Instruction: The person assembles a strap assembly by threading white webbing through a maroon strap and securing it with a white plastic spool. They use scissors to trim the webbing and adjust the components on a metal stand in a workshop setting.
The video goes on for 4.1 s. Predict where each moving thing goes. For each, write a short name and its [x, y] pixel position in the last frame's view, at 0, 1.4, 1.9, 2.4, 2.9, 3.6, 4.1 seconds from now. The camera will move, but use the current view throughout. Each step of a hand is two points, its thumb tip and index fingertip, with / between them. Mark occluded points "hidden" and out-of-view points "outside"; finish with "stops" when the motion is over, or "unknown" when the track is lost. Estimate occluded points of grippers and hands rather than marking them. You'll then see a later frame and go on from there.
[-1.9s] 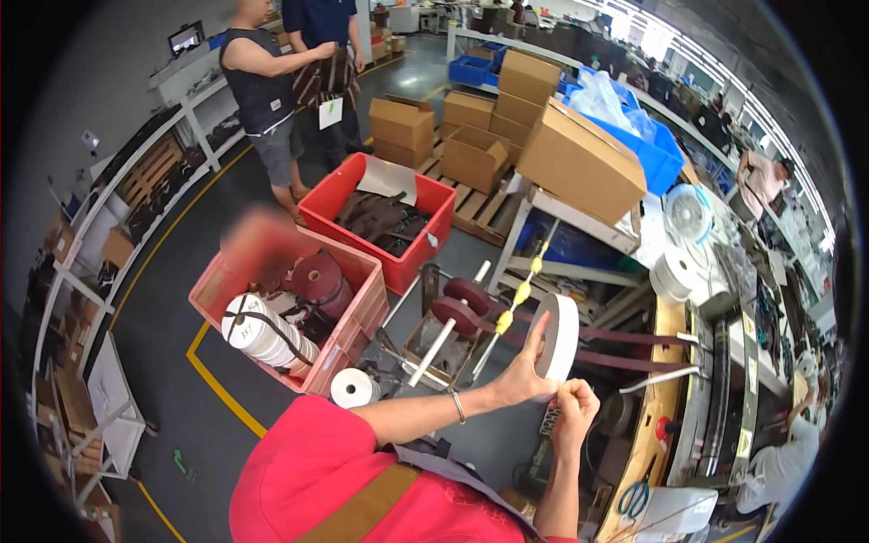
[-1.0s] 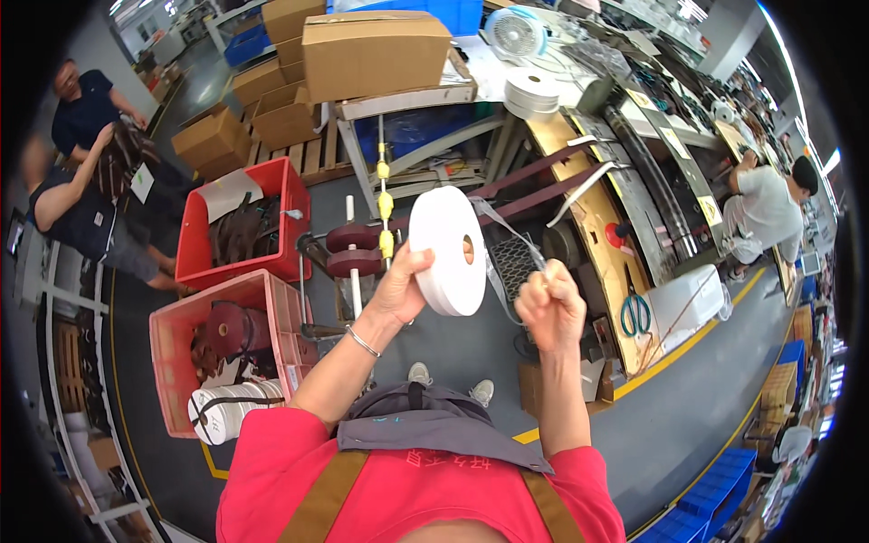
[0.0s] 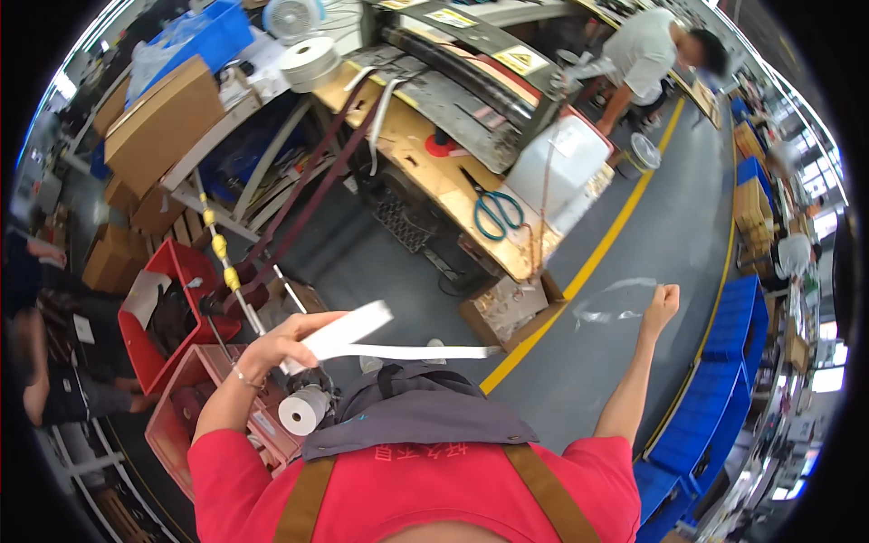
white webbing roll: [348, 329] [366, 337] [374, 336] [402, 322] [401, 321] [399, 318] [406, 311]
left hand: [310, 363]/[347, 315] [303, 368]/[347, 317] [347, 361]/[364, 315] [414, 341]/[400, 292] [390, 330]/[394, 281] [358, 310]/[392, 282] [381, 306]/[398, 291]
right hand: [662, 289]/[662, 297] [434, 288]/[420, 292] [454, 252]/[451, 257] [424, 282]/[423, 277] [416, 309]/[406, 301] [413, 317]/[400, 312] [408, 319]/[398, 310]

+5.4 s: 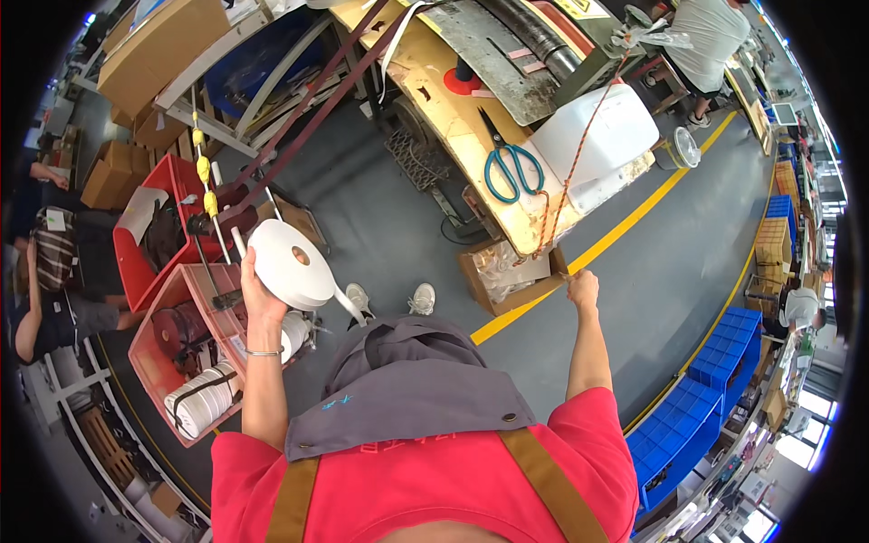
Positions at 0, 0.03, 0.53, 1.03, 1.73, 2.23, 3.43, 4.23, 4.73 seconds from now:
white webbing roll: [295, 262] [295, 262] [304, 273] [285, 319] [286, 285] [255, 297] [217, 245] [193, 185] [179, 162]
white webbing roll: [281, 270] [282, 270] [294, 284] [273, 331] [256, 363] [229, 365] [225, 274] [183, 271] [153, 274]
left hand: [248, 246]/[271, 233] [250, 247]/[271, 234] [261, 276]/[288, 254] [272, 355]/[272, 320] [233, 375]/[247, 357] [211, 368]/[223, 357] [209, 271]/[221, 263] [167, 288]/[180, 270] [151, 299]/[154, 274]
right hand: [569, 274]/[572, 280] [569, 274]/[572, 280] [485, 282]/[481, 272] [320, 371]/[291, 313] [304, 253]/[304, 258] [266, 298]/[264, 283] [237, 239]/[229, 228] [211, 166]/[208, 161] [199, 141]/[186, 132]

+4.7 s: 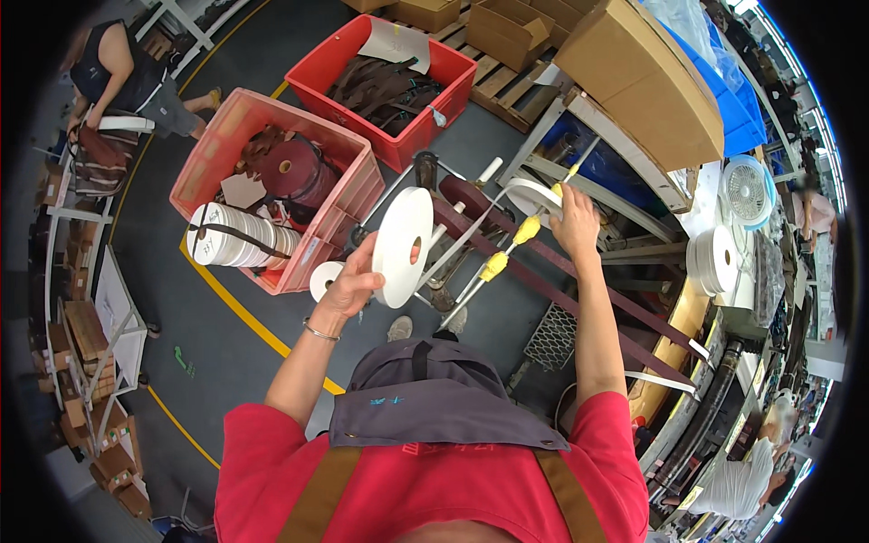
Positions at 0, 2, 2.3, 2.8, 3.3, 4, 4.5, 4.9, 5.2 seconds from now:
white webbing roll: [405, 247] [382, 243] [352, 217] [400, 252] [434, 302] [482, 374] [452, 404] [464, 445] [480, 480]
clear plastic wrapping strip: hidden [539, 249] [597, 304] [505, 331] [439, 363] [476, 425] [492, 457] [469, 452] [514, 515]
left hand: [381, 281]/[396, 229] [330, 229]/[374, 216] [324, 214]/[345, 189] [398, 271]/[403, 216] [441, 347]/[442, 264] [483, 374]/[505, 344] [462, 363]/[476, 385] [484, 413]/[486, 420] [473, 495]/[488, 467]
right hand: [558, 210]/[564, 187] [619, 284]/[616, 286] [687, 342]/[684, 343] [547, 334]/[552, 330] [446, 346]/[453, 350] [534, 433]/[528, 436] [518, 493]/[515, 498] [493, 497]/[493, 501] [491, 487]/[497, 482]

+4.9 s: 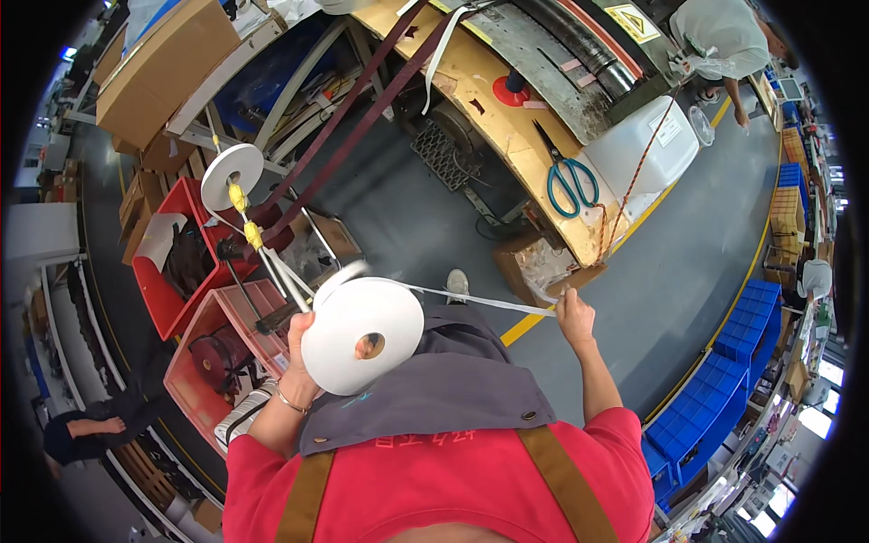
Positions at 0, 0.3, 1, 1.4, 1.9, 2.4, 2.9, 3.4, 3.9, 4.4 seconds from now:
white webbing roll: [363, 335] [387, 345] [384, 346] [392, 340] [428, 326] [427, 324] [428, 306] [430, 313] [435, 305] [378, 313]
clear plastic wrapping strip: [489, 301] [501, 315] [493, 285] [480, 259] [468, 236] [459, 245] [454, 229] [454, 236] [464, 226] [478, 248]
left hand: [306, 309]/[356, 298] [368, 370]/[402, 320] [372, 375]/[400, 320] [400, 359]/[411, 307] [451, 335]/[443, 280] [440, 291]/[449, 280] [425, 281]/[433, 265] [432, 291]/[439, 277] [423, 289]/[425, 267] [348, 312]/[371, 285]
right hand: [563, 296]/[568, 297] [536, 297]/[535, 286] [501, 267]/[501, 278] [491, 258]/[497, 265] [474, 288]/[485, 288] [456, 300]/[466, 294] [454, 291]/[466, 291] [443, 299]/[456, 299] [457, 308]/[465, 307] [522, 263]/[537, 267]

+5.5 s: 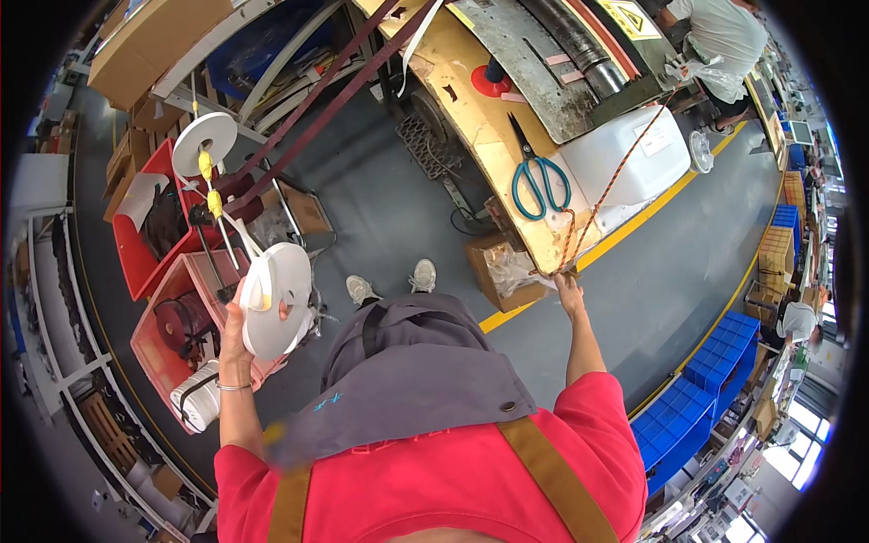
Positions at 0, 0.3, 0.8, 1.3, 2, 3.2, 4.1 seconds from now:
white webbing roll: [277, 301] [292, 304] [290, 305] [271, 363] [270, 318] [210, 188] [208, 185]
clear plastic wrapping strip: [532, 277] [507, 266] hidden hidden hidden hidden hidden
left hand: [226, 308]/[266, 276] [244, 302]/[282, 278] [319, 333]/[303, 279] [296, 366]/[305, 338] [266, 324]/[271, 309] [188, 193]/[211, 198] [203, 182]/[198, 174]
right hand: [559, 278]/[567, 277] [561, 282]/[568, 275] [328, 299]/[326, 291] [338, 284]/[330, 262] [295, 291]/[296, 284] [258, 155]/[256, 178] [254, 169]/[258, 166]

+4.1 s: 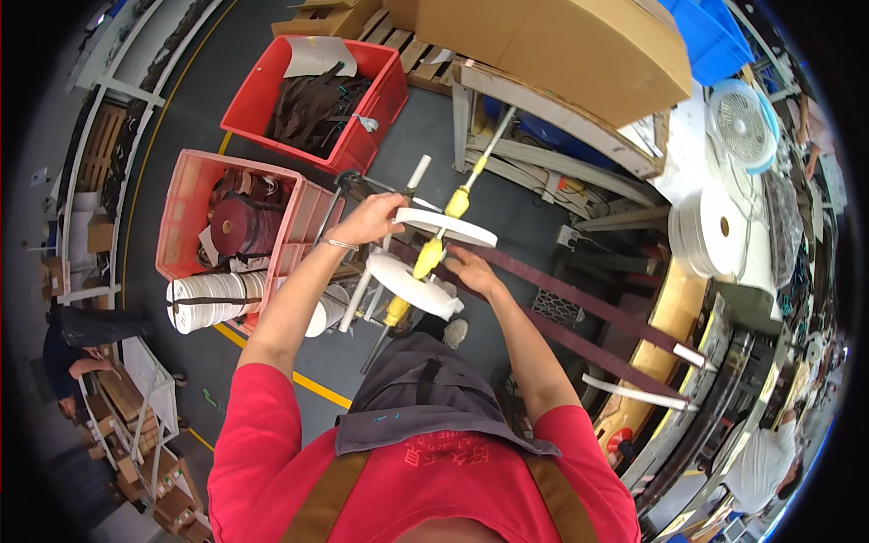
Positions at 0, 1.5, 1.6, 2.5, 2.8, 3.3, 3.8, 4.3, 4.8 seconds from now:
left hand: [401, 227]/[404, 211] [401, 217]/[410, 208] [400, 217]/[409, 208] [405, 216]/[407, 208] [398, 209]/[403, 202] [574, 263]/[588, 244] [621, 331]/[628, 315] [624, 279]/[621, 290] [615, 271]/[614, 279]
right hand: [448, 261]/[450, 247] [457, 235]/[458, 231] [463, 230]/[464, 228] [618, 289]/[615, 285] [677, 321]/[674, 318] [665, 339]/[657, 339] [671, 337]/[666, 321] [691, 300]/[687, 277] [599, 295]/[596, 294]

